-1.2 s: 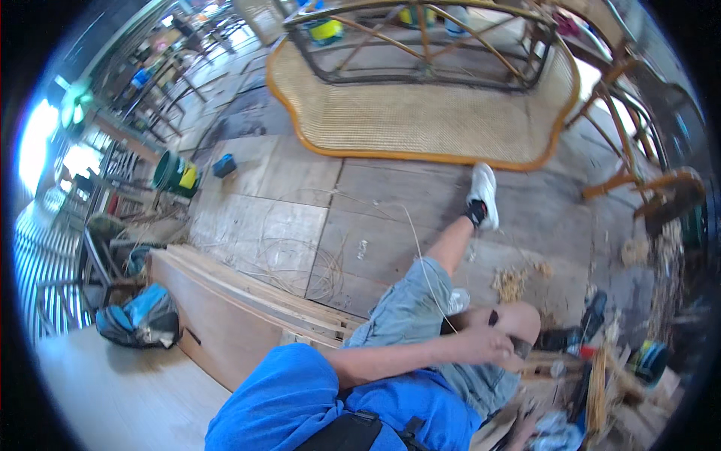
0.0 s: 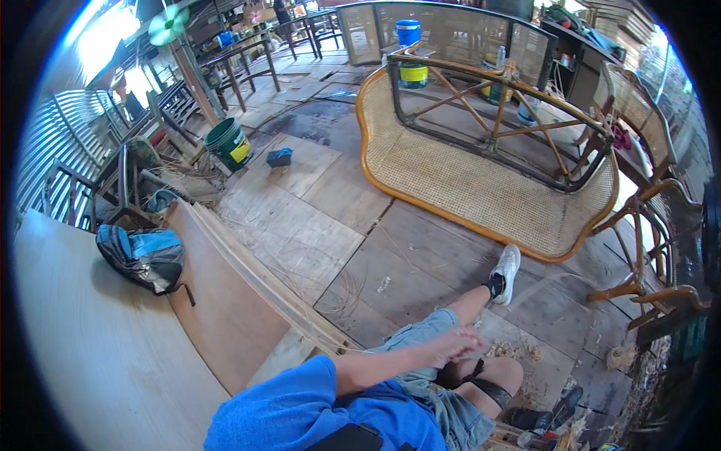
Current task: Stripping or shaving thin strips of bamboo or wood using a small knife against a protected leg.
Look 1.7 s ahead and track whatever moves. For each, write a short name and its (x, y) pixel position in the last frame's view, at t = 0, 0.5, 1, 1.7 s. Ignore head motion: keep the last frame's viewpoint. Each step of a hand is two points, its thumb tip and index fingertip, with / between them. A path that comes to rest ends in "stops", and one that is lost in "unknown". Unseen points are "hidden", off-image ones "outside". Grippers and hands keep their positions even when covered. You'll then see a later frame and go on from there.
long thin bamboo strip: (501, 312) (373, 347) (361, 348) (503, 391)
left hand: (477, 342)/(480, 349) (477, 395)/(471, 390) (475, 409)/(483, 403) (487, 394)/(471, 392)
right hand: (503, 422)/(509, 423) (459, 450)/outside outside (544, 428)/(541, 413)

